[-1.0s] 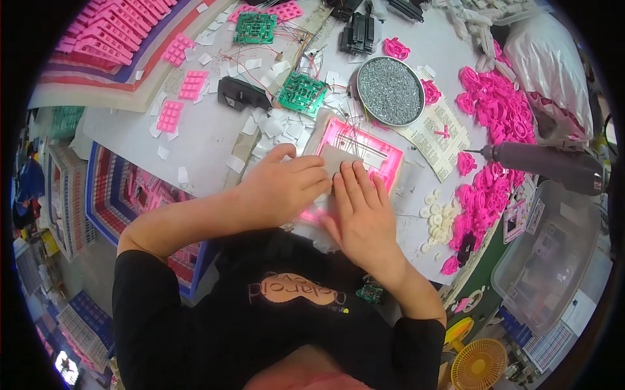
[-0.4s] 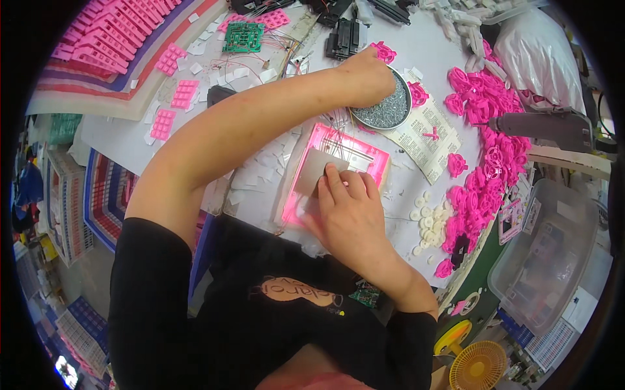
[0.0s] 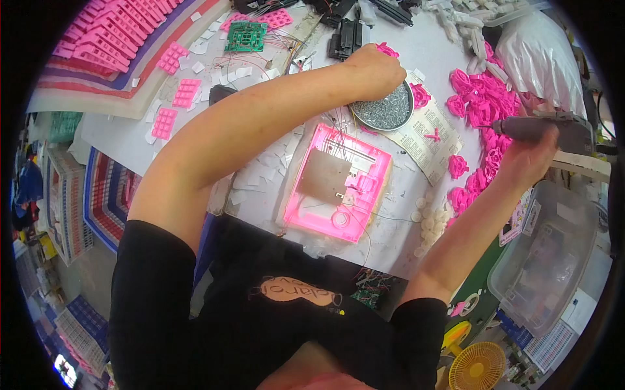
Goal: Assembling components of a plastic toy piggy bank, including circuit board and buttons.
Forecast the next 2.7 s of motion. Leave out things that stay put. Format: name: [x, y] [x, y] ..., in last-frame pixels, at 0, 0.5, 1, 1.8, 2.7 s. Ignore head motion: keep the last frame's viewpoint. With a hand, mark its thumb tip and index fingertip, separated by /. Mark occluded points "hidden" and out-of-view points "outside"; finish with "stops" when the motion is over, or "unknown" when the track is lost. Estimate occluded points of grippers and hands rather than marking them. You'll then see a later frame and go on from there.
gray electric screwdriver: [545, 132] [480, 223] [470, 232] [467, 208] [446, 217]
left hand: [384, 82]/[382, 82] [347, 193]/[345, 189] [351, 197]/[355, 186] [391, 105]/[373, 99] [323, 196]/[321, 190]
right hand: [539, 121]/[550, 116] [439, 225]/[468, 162] [413, 228]/[442, 185] [407, 190]/[433, 161] [372, 204]/[390, 166]

